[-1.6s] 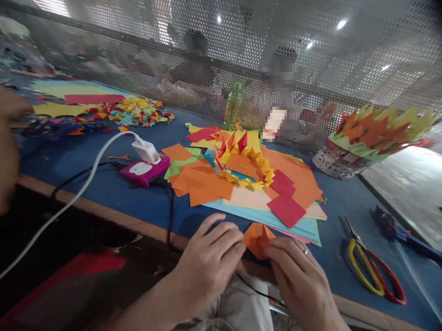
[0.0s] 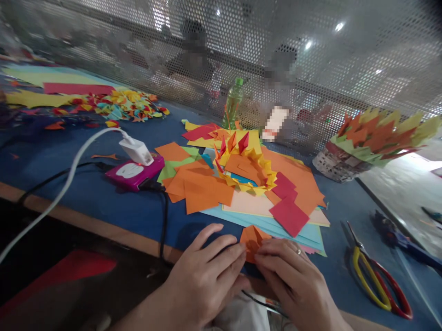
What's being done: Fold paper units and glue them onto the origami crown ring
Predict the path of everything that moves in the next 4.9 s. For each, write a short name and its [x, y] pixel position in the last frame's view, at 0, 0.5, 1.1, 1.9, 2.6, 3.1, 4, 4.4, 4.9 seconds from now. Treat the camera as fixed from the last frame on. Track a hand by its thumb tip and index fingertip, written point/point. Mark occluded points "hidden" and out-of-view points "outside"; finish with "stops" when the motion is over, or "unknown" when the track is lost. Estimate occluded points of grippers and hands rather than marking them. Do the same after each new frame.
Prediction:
left hand: [248, 272]/[250, 256] [239, 266]/[244, 261] [243, 265]/[246, 252] [240, 262]/[246, 255] [239, 259]/[246, 249] [244, 262]/[248, 252] [241, 270]/[247, 260] [242, 268]/[246, 256] [244, 272]/[249, 252]
right hand: [265, 263]/[257, 266] [260, 254]/[260, 263] [258, 251]/[262, 262] [259, 250]/[263, 262] [257, 260]/[252, 261] [258, 253]/[260, 262] [255, 245]/[263, 259] stops

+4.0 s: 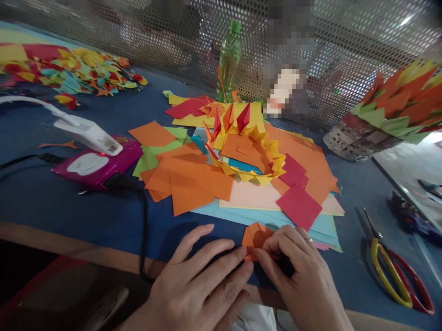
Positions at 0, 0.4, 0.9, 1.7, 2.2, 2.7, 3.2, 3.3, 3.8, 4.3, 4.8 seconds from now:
small folded orange paper unit: [256, 240] [255, 241] [256, 238] [259, 242] [259, 243] [262, 247] [265, 250] [265, 246] [274, 240] [255, 253] [248, 249]
left hand: [245, 286]/[252, 270] [245, 280]/[250, 264] [248, 287]/[254, 262] [248, 282]/[251, 261] [247, 281]/[253, 261] [248, 283]/[259, 268] [251, 232]/[259, 230] [258, 230]/[265, 226] [265, 235]/[257, 217] [231, 251]/[238, 227] [230, 258]/[259, 236]
right hand: [261, 247]/[270, 263] [260, 246]/[270, 262] [261, 247]/[270, 264] [273, 248]/[273, 246] [272, 251]/[274, 246] [285, 254]/[269, 253] [291, 286]/[278, 283] [287, 293]/[275, 291] [283, 290]/[288, 284] [284, 273]/[274, 277] [269, 259]/[260, 249]

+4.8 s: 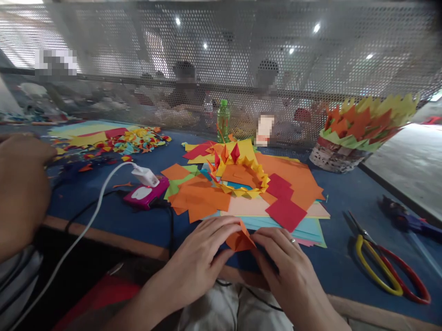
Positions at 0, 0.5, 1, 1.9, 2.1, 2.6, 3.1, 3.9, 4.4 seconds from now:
left hand: [228, 246]/[245, 227] [235, 256]/[245, 232] [238, 253]/[249, 256] [235, 249]/[242, 256] [233, 250]/[242, 257] [234, 251]/[240, 258] [234, 249]/[241, 255] [235, 245]/[238, 252] [232, 244]/[239, 254]
right hand: [259, 249]/[249, 239] [251, 243]/[246, 239] [262, 255]/[253, 250] [264, 262]/[254, 260] [262, 261]/[250, 253] [254, 252]/[251, 259] [256, 250]/[255, 259] [255, 251]/[254, 255] [255, 246]/[254, 255]

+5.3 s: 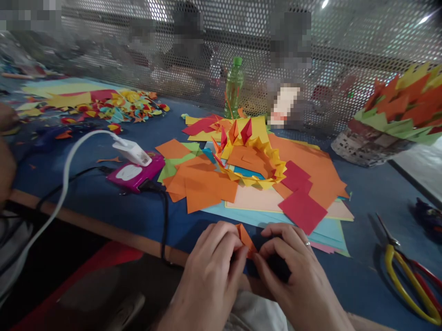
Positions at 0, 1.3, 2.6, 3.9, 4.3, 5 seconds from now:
small folded orange paper unit: [247, 243] hidden [241, 246] [264, 272] [258, 266] [255, 254]
left hand: [239, 245]/[242, 259] [239, 263]/[264, 241] [235, 228]/[252, 223] [239, 268]/[263, 264] [238, 271]/[255, 264] [245, 272]/[263, 270]
right hand: [262, 251]/[263, 260] [269, 253]/[266, 252] [264, 283]/[252, 262] [285, 264]/[275, 227] [272, 275]/[267, 269] [270, 277]/[264, 281]

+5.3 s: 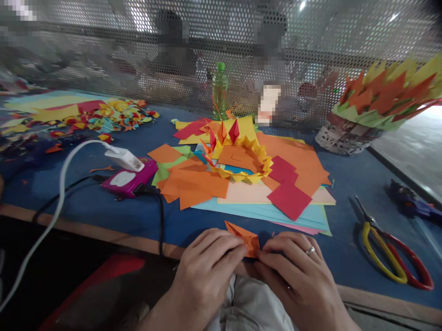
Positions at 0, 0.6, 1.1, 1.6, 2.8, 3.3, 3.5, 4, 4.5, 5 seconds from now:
small folded orange paper unit: [246, 240] [247, 240] [250, 241] [250, 240] [247, 240] [247, 239] [246, 239] [247, 241] [246, 243] [255, 240]
left hand: [233, 252]/[252, 250] [238, 249]/[250, 253] [242, 244]/[245, 256] [240, 245]/[245, 256] [237, 243]/[242, 253] [236, 241]/[240, 252] [234, 243]/[240, 243] [229, 238]/[238, 236] [228, 241]/[241, 229] [227, 249]/[240, 239]
right hand: [264, 258]/[259, 262] [266, 265]/[260, 265] [267, 267]/[262, 266] [264, 255]/[262, 259] [260, 250]/[265, 257] [259, 249]/[265, 258] [260, 248]/[266, 250] [266, 249]/[266, 248] [273, 242]/[266, 237] [264, 233]/[254, 231]

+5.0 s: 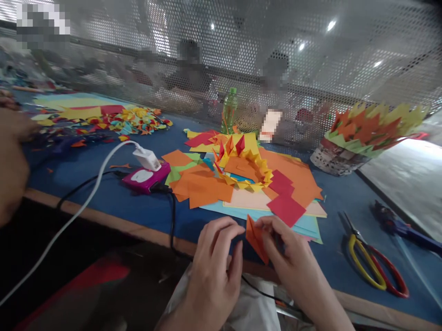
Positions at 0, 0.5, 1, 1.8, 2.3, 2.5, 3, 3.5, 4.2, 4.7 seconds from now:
left hand: [232, 243]/[245, 233] [243, 249]/[258, 249] [246, 244]/[256, 248] [245, 255]/[252, 244] [243, 257]/[254, 245] [245, 257]/[253, 243] [242, 253]/[250, 245] [240, 259]/[251, 256] [251, 265]/[256, 248] [244, 264]/[253, 258]
right hand: [264, 233]/[255, 231] [271, 251]/[260, 239] [265, 253]/[258, 248] [264, 250]/[257, 250] [265, 252]/[258, 253] [265, 252]/[256, 248] [263, 246]/[261, 249] [262, 244]/[263, 249] [264, 242]/[264, 247] [263, 244]/[265, 250]

